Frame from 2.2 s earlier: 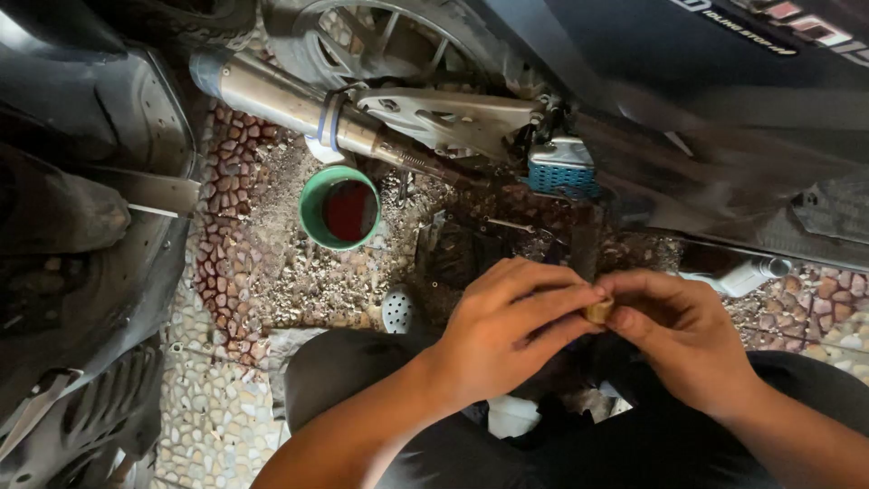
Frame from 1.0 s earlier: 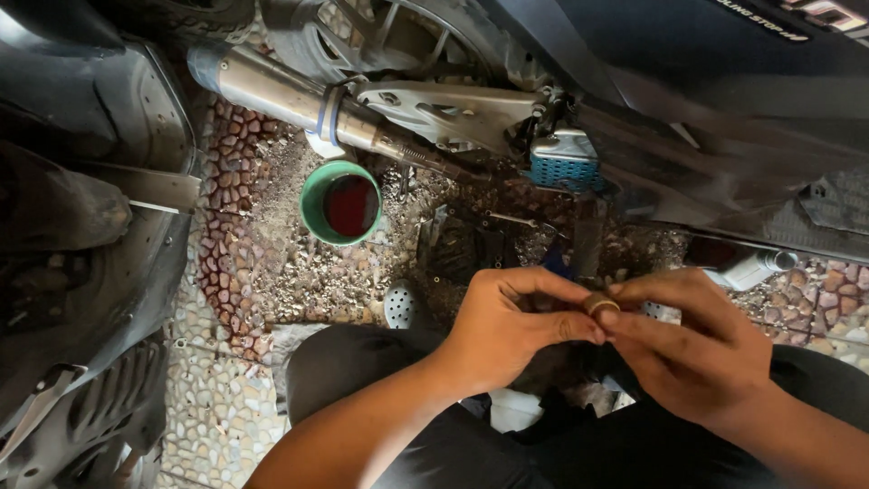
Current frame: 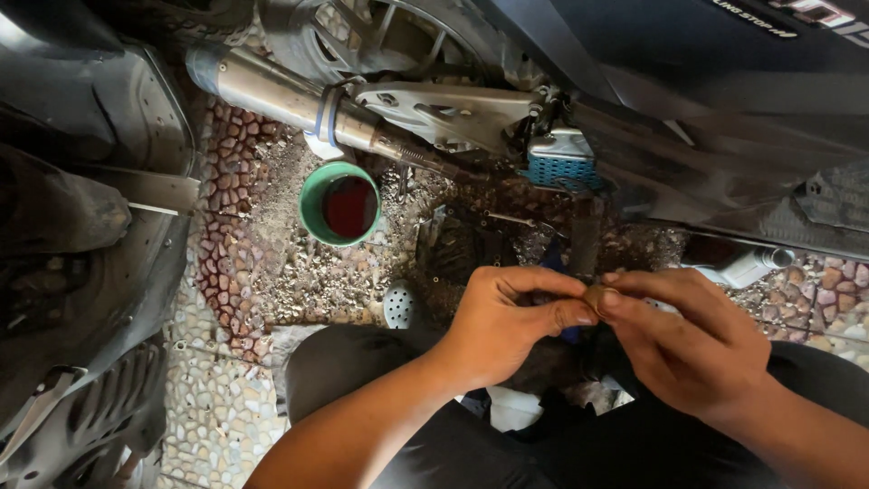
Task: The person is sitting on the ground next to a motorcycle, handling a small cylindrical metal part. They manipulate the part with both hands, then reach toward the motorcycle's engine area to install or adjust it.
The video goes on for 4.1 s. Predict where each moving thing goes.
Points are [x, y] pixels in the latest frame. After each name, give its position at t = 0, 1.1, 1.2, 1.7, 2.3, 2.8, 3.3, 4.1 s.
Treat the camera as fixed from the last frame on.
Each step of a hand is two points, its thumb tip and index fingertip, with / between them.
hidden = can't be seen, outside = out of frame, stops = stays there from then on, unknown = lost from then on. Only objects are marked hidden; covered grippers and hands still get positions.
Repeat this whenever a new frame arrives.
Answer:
tan cylindrical roller weight: [596, 299] [611, 316] [611, 312] [606, 307] [629, 283] [615, 294] [590, 309] [615, 283]
left hand: [584, 313]/[589, 296] [587, 319]/[603, 303] [583, 314]/[604, 298] [576, 313]/[592, 293] [556, 283]/[575, 273] [569, 296]/[581, 259] [564, 293]/[578, 285] [584, 311]/[591, 288]
right hand: [607, 315]/[610, 291] [621, 347]/[663, 312] [619, 340]/[668, 308] [613, 321]/[648, 289] [632, 302]/[630, 257] [624, 312]/[619, 269] [597, 319]/[604, 290] [619, 305]/[618, 265]

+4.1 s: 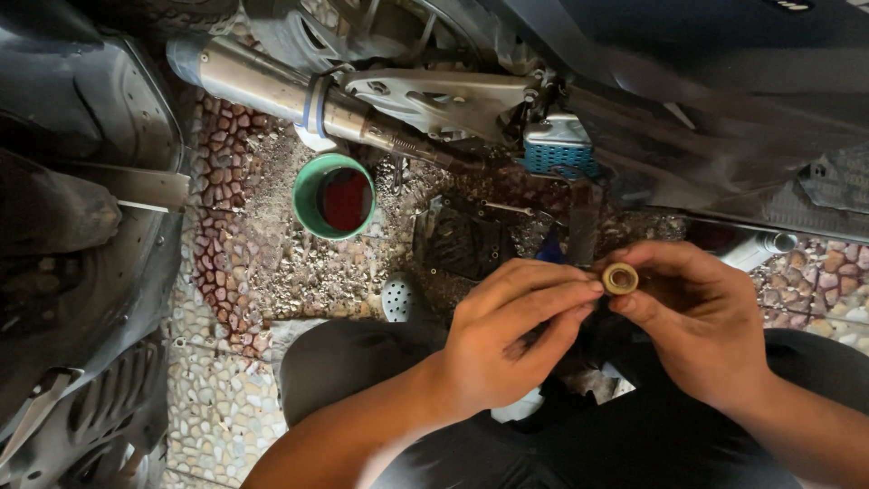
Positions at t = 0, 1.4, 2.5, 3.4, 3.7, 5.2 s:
tan cylindrical roller weight: [619, 278] [595, 294] [601, 288] [604, 298] [606, 299] [600, 293]
right hand: [623, 299]/[622, 258] [606, 305]/[588, 273] [621, 304]/[601, 269] [613, 316]/[602, 274] [622, 309]/[601, 281] [617, 308]/[613, 286]

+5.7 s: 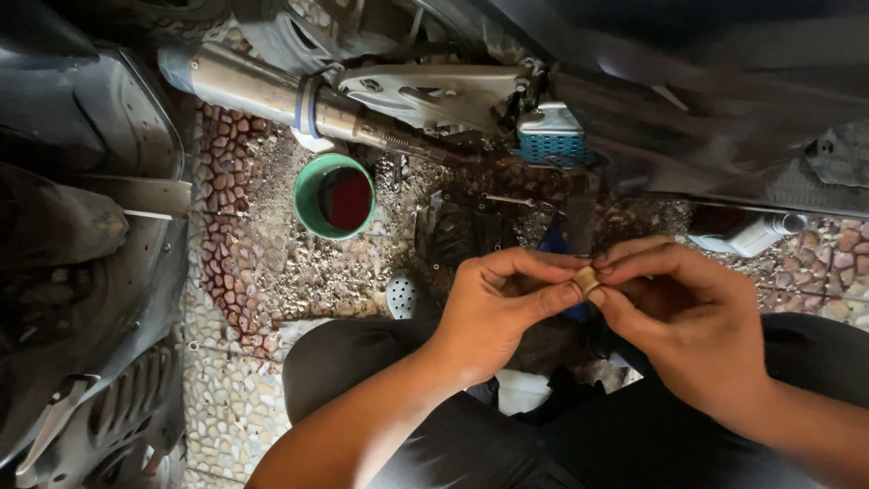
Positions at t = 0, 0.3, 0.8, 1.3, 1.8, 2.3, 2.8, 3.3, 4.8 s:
tan cylindrical roller weight: [587, 281] [584, 277] [573, 260] [587, 244] [580, 234] [569, 189] [575, 174] [550, 147] [559, 153]
left hand: [568, 291]/[569, 278] [570, 291]/[568, 279] [565, 278]/[557, 272] [567, 253]/[577, 242] [559, 228]/[567, 231] [551, 187]/[562, 188] [567, 195]/[567, 194] [532, 149]/[544, 136] [534, 161]/[539, 142]
right hand: [603, 297]/[606, 278] [601, 293]/[605, 279] [594, 264]/[594, 255] [607, 255]/[600, 235] [602, 244]/[598, 226] [585, 206]/[586, 190] [597, 165]/[597, 159] [558, 148]/[557, 132] [578, 165]/[569, 135]

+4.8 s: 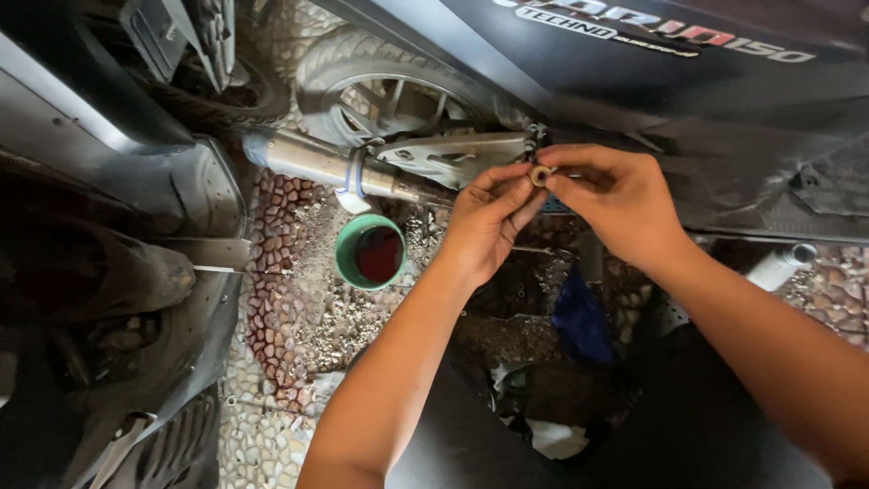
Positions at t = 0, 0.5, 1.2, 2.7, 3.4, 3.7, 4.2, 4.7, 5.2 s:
tan cylindrical roller weight: [540, 175] [540, 175] [550, 170] [550, 192] [554, 194] [557, 189] [551, 192] [544, 187] [558, 187]
left hand: [522, 183]/[526, 170] [526, 178]/[529, 170] [538, 184]/[530, 178] [530, 191]/[539, 187] [535, 196]/[543, 188] [538, 194]/[546, 187] [537, 199]/[536, 192] [537, 201]/[526, 178] [541, 226]/[567, 194]
right hand: [553, 181]/[545, 160] [550, 184]/[545, 161] [570, 164]/[557, 152] [562, 200]/[552, 176] [563, 198]/[556, 177] [568, 188]/[560, 172] [568, 201]/[566, 188] [575, 183]/[559, 173] [567, 205]/[561, 181]

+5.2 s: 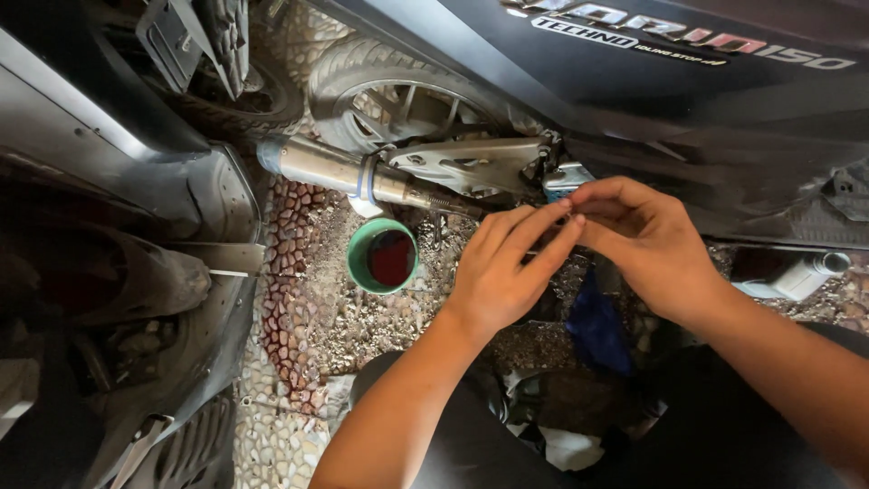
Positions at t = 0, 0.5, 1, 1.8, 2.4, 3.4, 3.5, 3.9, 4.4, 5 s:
tan cylindrical roller weight: [570, 209] [554, 214] [549, 222] [591, 204] [624, 229] [612, 222] [608, 219] [594, 221] [557, 233] [522, 211]
left hand: [553, 248]/[580, 218] [535, 226]/[539, 203] [544, 238]/[542, 211] [511, 205]/[537, 185] [511, 204]/[535, 185] [512, 204]/[537, 187] [511, 204]/[538, 188] [513, 208]/[535, 190] [564, 252]/[555, 214] [531, 224]/[527, 195]
right hand: [580, 227]/[573, 201] [567, 230]/[567, 209] [561, 233]/[566, 209] [592, 215]/[605, 185] [624, 237]/[671, 197] [608, 233]/[646, 200] [604, 233]/[637, 198] [601, 225]/[602, 201] [571, 224]/[558, 230] [518, 313]/[522, 313]

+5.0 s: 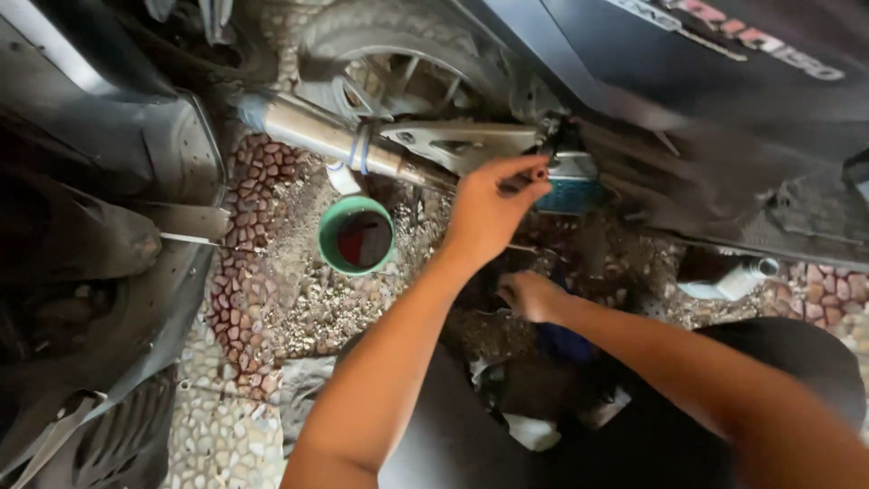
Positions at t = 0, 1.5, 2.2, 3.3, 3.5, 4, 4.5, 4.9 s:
tan cylindrical roller weight: [539, 174] [550, 169] [589, 198] [582, 181] [581, 174] [589, 184] stops
dark cylindrical roller weight: hidden [527, 267] [617, 191] [603, 181] [598, 172] [613, 173] [613, 177] [604, 157]
left hand: [548, 189]/[546, 157] [559, 188]/[557, 165] [577, 212]/[594, 186] [591, 200]/[596, 167] [578, 186]/[593, 164] [584, 197]/[594, 172] [583, 199]/[592, 172] [581, 193]/[590, 178]
right hand: [503, 286]/[506, 285] [533, 260]/[523, 267] [627, 210]/[610, 175] [616, 194]/[597, 161] [662, 181]/[609, 143] [634, 185]/[644, 155] [624, 196]/[622, 164] [605, 208]/[607, 137]

